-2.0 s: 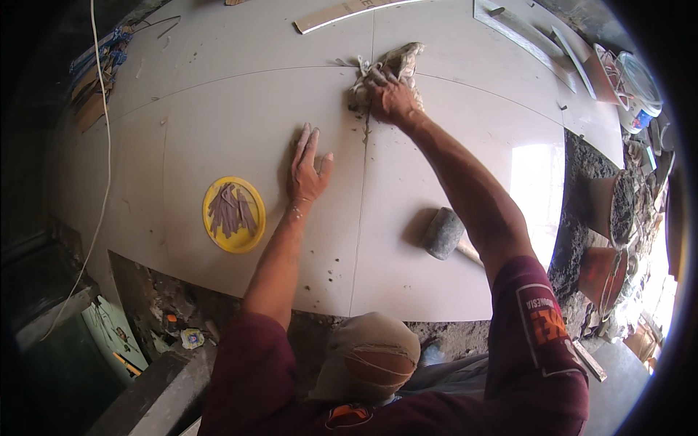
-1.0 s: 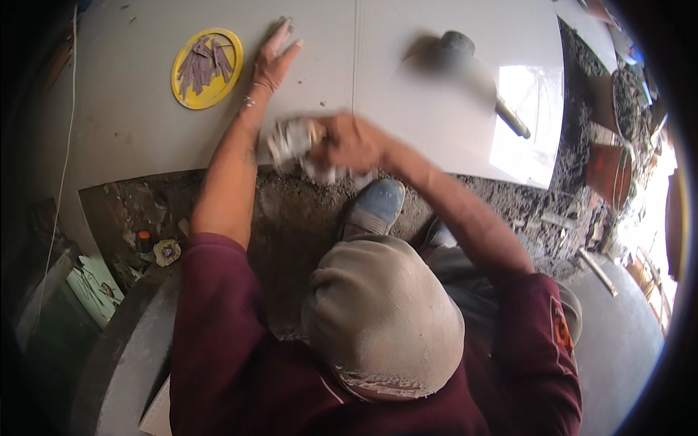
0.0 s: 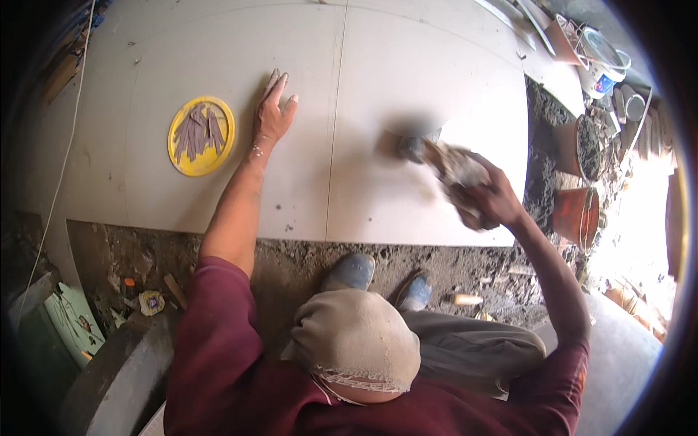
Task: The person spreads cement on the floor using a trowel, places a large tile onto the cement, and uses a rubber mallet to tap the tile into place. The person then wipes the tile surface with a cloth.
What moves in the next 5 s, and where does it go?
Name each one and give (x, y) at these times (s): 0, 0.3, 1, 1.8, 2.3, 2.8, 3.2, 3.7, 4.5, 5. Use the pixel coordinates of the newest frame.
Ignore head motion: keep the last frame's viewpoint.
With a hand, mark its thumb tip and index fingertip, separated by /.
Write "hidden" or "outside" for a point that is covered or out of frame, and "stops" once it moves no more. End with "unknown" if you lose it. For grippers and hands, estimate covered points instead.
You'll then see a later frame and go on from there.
dirty beige cloth: (461, 183) (350, 89) (342, 112) (298, 265) stops
rubber mallet with wooden handle: (420, 149) (420, 149) (420, 149) (420, 149) (420, 149) (420, 149) (430, 151) (423, 159) (495, 228) (488, 190)
left hand: (294, 98)/(284, 75) (293, 96)/(282, 75) (287, 89)/(279, 71) (318, 225)/(330, 169) (297, 223)/(312, 165) (293, 225)/(304, 168) (296, 214)/(306, 165) (399, 92)/(402, 74) (505, 80)/(506, 63) (461, 117)/(475, 86)
right hand: (455, 189)/(449, 156) (335, 105)/(328, 79) (323, 142)/(313, 118) (434, 273)/(437, 271) (497, 249)/(503, 248) (492, 241)/(501, 242) (472, 210)/(488, 202) (444, 209)/(444, 209) (484, 252)/(477, 259) (479, 232)/(491, 222)

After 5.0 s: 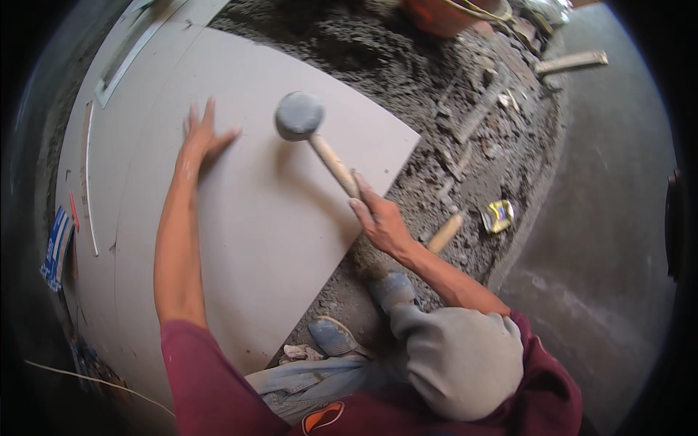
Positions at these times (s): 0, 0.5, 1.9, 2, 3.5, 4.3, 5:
rubber mallet with wooden handle: (321, 147) (299, 138) (278, 185) (278, 183) (399, 270) stops
cement trowel with wooden handle: (458, 216) (458, 216) hidden hidden hidden (479, 196) (183, 356)
left hand: (236, 135)/(208, 101) (261, 222)/(218, 176) (265, 324)/(240, 280) (265, 323)/(240, 279) (291, 316)/(293, 308) (308, 359)/(308, 354) (208, 387)/(200, 382)
right hand: (354, 204)/(356, 173) (341, 209)/(346, 168) (337, 223)/(329, 191) (336, 222)/(328, 191) (419, 207)/(438, 202) (481, 180)/(473, 182) (207, 386)/(200, 369)

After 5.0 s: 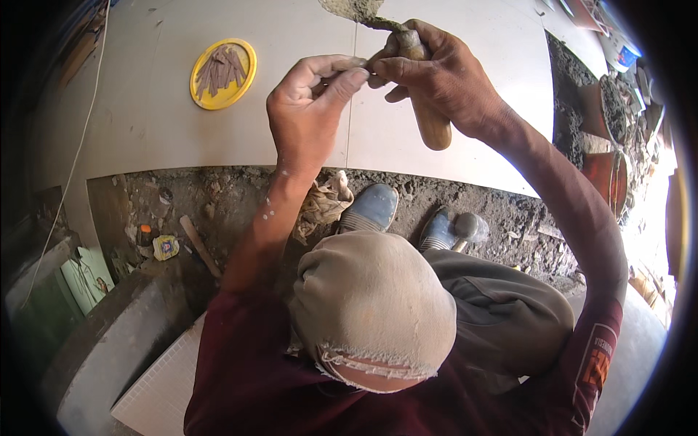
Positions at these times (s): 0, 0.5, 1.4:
cement trowel with wooden handle: (395, 38) (349, 78) (408, 90)
left hand: (362, 74)/(354, 61) (352, 122)/(348, 116) (324, 157)/(321, 159)
right hand: (380, 73)/(382, 61) (362, 111)/(369, 99) (458, 93)/(429, 82)

